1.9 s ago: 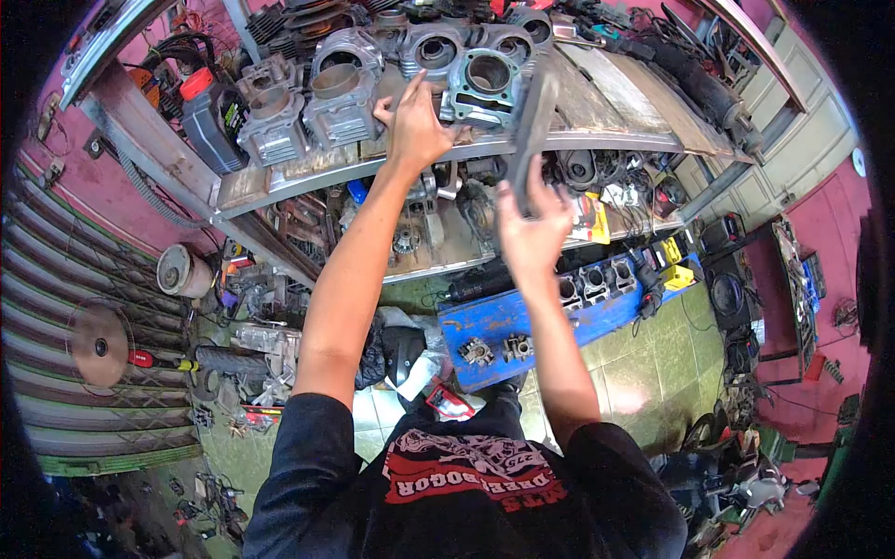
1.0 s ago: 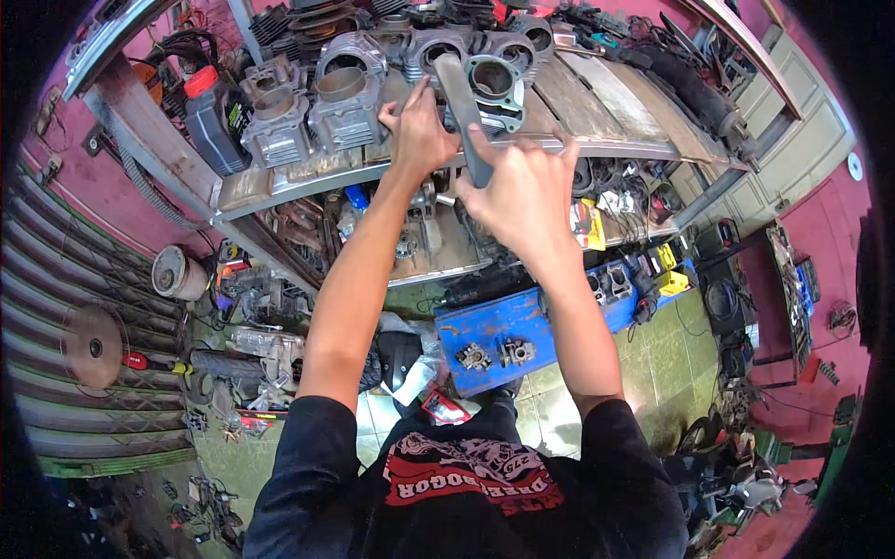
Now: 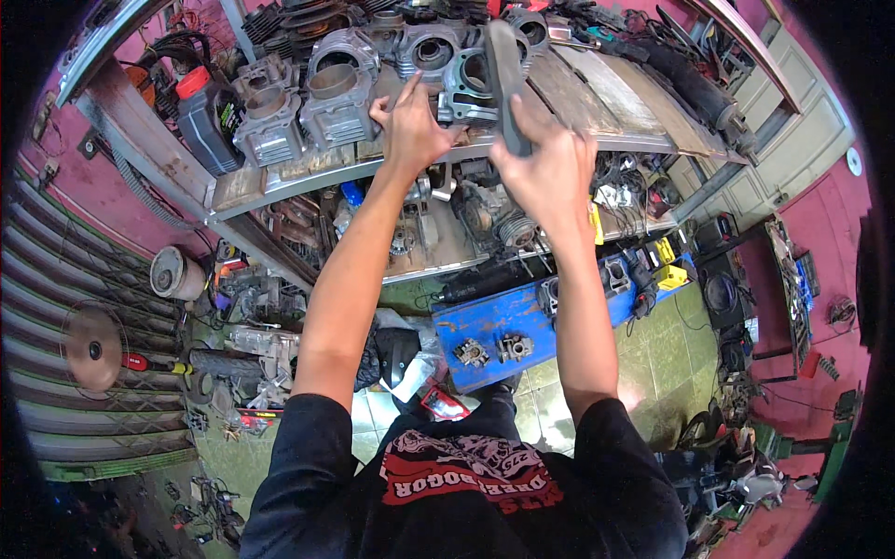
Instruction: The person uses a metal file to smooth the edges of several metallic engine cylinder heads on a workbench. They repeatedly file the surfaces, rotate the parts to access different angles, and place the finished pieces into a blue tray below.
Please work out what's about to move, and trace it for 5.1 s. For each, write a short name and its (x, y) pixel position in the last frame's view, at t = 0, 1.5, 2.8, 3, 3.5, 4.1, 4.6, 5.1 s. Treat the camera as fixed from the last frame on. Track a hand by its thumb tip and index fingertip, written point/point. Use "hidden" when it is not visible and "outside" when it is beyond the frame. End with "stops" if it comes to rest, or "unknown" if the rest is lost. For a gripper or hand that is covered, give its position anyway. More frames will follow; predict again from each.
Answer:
long-handled wire brush: (508, 87) (528, 119) (501, 148) (505, 141) (512, 129) (548, 128) (576, 139) (563, 143)
finned metal engine cylinder block: (473, 87) (476, 87) (464, 90) (463, 91) (466, 95) (492, 77) (527, 78) (525, 85)
left hand: (463, 125)/(434, 89) (463, 127)/(432, 90) (465, 128)/(431, 93) (466, 128)/(431, 92) (460, 56)/(449, 48) (482, 43)/(476, 37) (521, 57)/(520, 43) (526, 86)/(497, 47)
right hand: (497, 141)/(516, 98) (516, 147)/(538, 117) (488, 207)/(504, 166) (494, 201)/(511, 162) (499, 185)/(516, 145) (530, 184)/(553, 146) (555, 186)/(579, 152) (541, 195)/(565, 161)

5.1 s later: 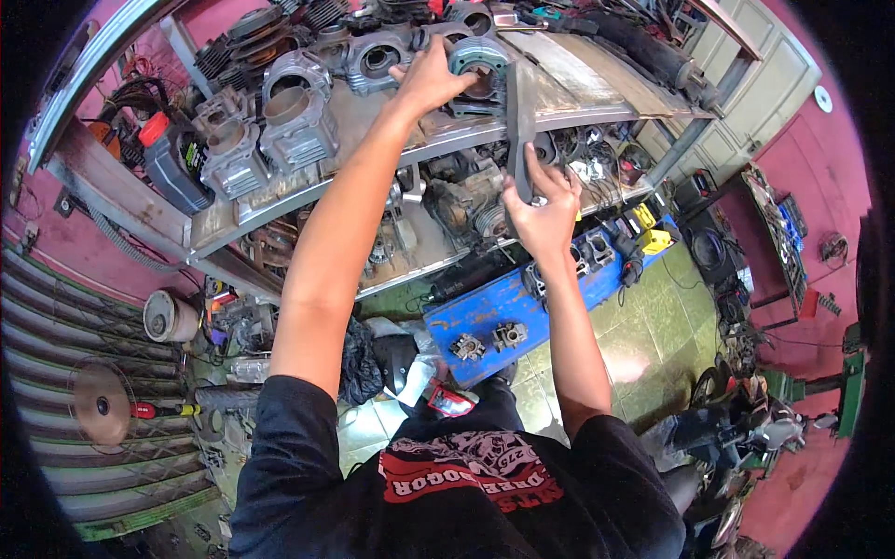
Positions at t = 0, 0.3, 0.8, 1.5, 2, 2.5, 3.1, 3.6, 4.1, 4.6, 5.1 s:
long-handled wire brush: (520, 129) (511, 132) (514, 128) (504, 111) (458, 90) (455, 84) (452, 92) (467, 98) (464, 115) (493, 104) (502, 127)
left hand: (478, 78)/(445, 44) (473, 93)/(449, 44) (465, 86)/(458, 26) (467, 100)/(437, 55) (460, 103)/(442, 57) stops
right hand: (506, 183)/(525, 146) (501, 194)/(518, 154) (508, 186)/(525, 147) (491, 167)/(505, 124) (462, 151)/(462, 103) (468, 148)/(465, 102) (458, 157)/(456, 108) (471, 158)/(471, 114) (472, 182)/(474, 136) (486, 166)/(497, 120) (486, 188)/(503, 147)

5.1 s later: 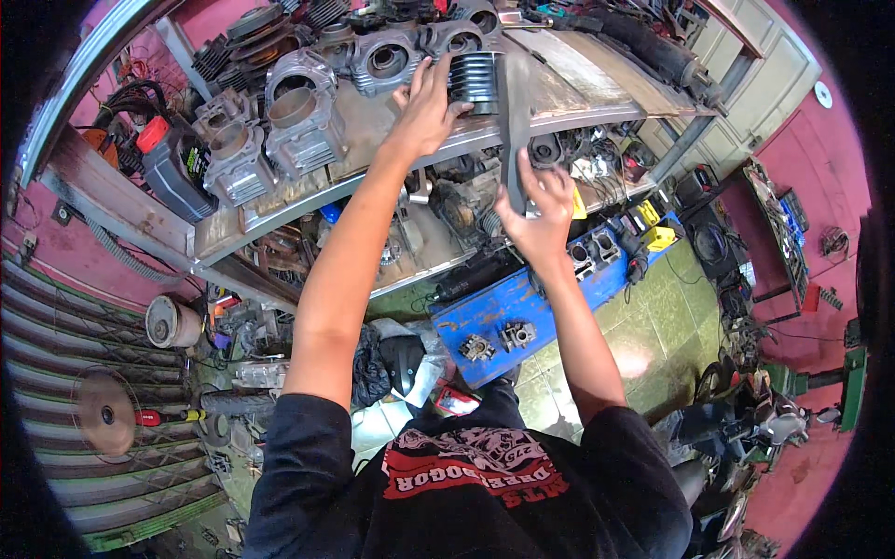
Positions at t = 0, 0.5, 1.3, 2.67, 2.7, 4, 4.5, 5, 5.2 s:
long-handled wire brush: (516, 129) (513, 117) (522, 115) (543, 137) (547, 131) (536, 152) (526, 145) (529, 146) (520, 151)
left hand: (468, 104)/(444, 55) (458, 102)/(441, 53) (466, 100)/(441, 52) (465, 102)/(439, 53) (464, 103)/(438, 54) (469, 108)/(461, 53) (465, 104)/(455, 52) (484, 88)/(462, 54) (470, 95)/(459, 59)
right hand: (500, 191)/(518, 150) (504, 180)/(522, 137) (508, 168)/(529, 128) (535, 159)/(553, 138) (539, 152)/(556, 131) (530, 184)/(549, 154) (519, 174)/(536, 144) (522, 177)/(538, 148) (517, 181)/(532, 151)

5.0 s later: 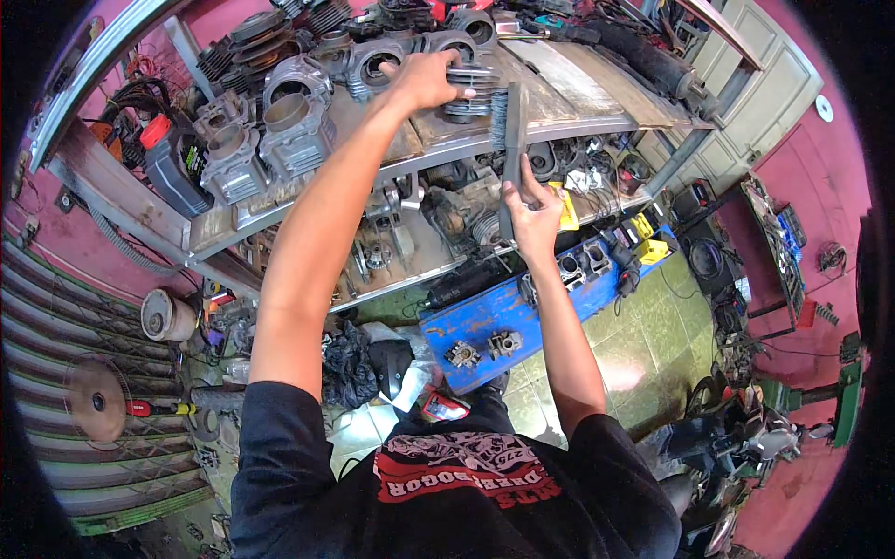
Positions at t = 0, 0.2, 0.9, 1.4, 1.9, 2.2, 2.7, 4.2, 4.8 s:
long-handled wire brush: (512, 154) (503, 159) (512, 125) (466, 74) (461, 92) (452, 80) (456, 125) (451, 145) (472, 118)
finned metal engine cylinder block: (467, 92) (458, 84) (451, 79) (465, 77) (467, 85) (470, 84) (466, 81) stops
left hand: (471, 97)/(451, 63) (457, 103)/(448, 67) (463, 109)/(422, 70) (464, 120)/(428, 63) (459, 126)/(425, 69) (455, 121)/(423, 65) (451, 122)/(423, 68) (447, 126)/(423, 73) (456, 127)/(422, 69)
right hand: (504, 184)/(521, 156) (499, 189)/(516, 159) (501, 166)/(522, 132) (459, 127)/(473, 88) (455, 150)/(463, 108) (449, 141)/(457, 100) (442, 187)/(457, 145) (445, 206)/(454, 164) (465, 177)/(475, 137)

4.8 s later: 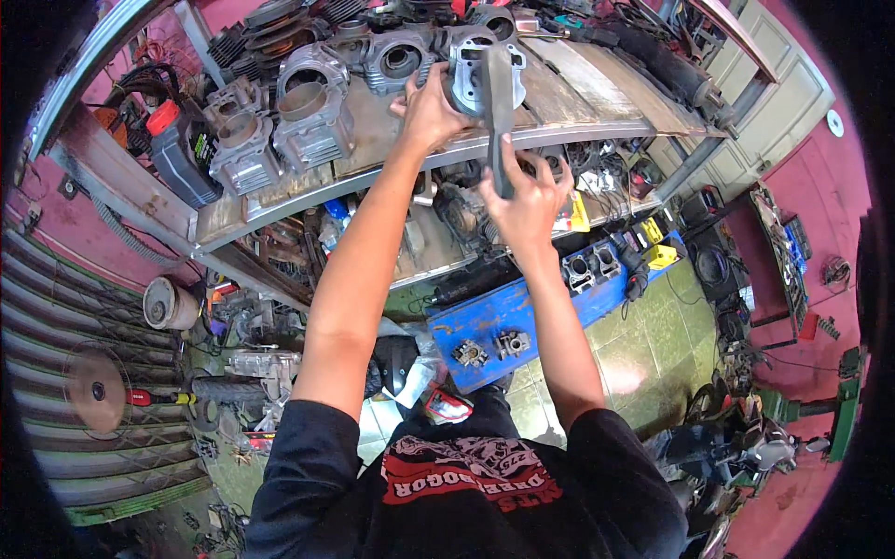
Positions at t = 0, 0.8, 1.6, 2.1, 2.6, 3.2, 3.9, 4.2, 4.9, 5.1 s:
long-handled wire brush: (499, 117) (497, 82) (512, 97) (519, 131) (536, 108) (524, 77) (533, 70) (542, 71) (562, 84) (562, 84)
left hand: (479, 125)/(446, 65) (483, 126)/(451, 62) (488, 126)/(441, 65) (487, 122)/(437, 71) (484, 123)/(436, 68) (478, 123)/(439, 69) (479, 124)/(436, 66) (480, 123)/(433, 68) (475, 91)/(438, 64) (466, 62)/(433, 57)
right hand: (488, 177)/(502, 137) (488, 140)/(501, 101) (499, 153)/(515, 114) (505, 182)/(521, 149) (515, 157)/(536, 121) (522, 125)/(533, 88) (535, 95)/(540, 69) (545, 84)/(555, 64) (502, 63)/(505, 52) (498, 67)/(504, 50)

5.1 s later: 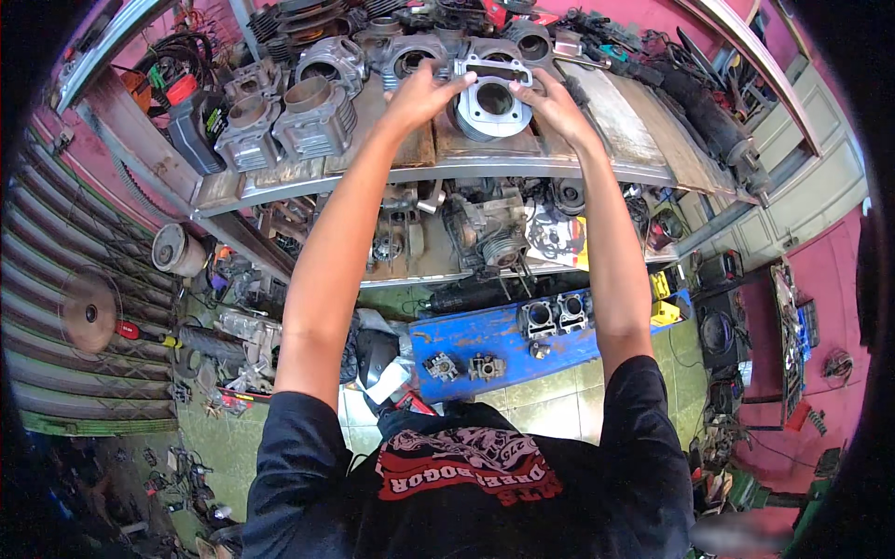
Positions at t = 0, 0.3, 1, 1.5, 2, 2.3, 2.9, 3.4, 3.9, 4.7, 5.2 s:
finned metal engine cylinder block: (492, 98) (493, 107) (416, 99) (397, 134) (390, 146) (388, 148) (386, 122) (384, 118) (393, 135) stops
left hand: (473, 78)/(447, 68) (475, 86)/(460, 78) (390, 121)/(397, 67) (369, 152)/(379, 104) (374, 155)/(378, 116) (364, 142)/(372, 108) (364, 124)/(367, 94) (365, 126)/(368, 91) (392, 137)/(392, 111) (518, 347)/(520, 338) (505, 370)/(508, 357)
right hand: (508, 87)/(523, 70) (514, 95)/(515, 85) (444, 122)/(459, 72) (433, 158)/(429, 100) (423, 152)/(411, 114) (422, 135)/(407, 109) (427, 114)/(411, 87) (417, 115)/(407, 90) (449, 161)/(441, 136) (528, 345)/(527, 334) (520, 373)/(512, 360)

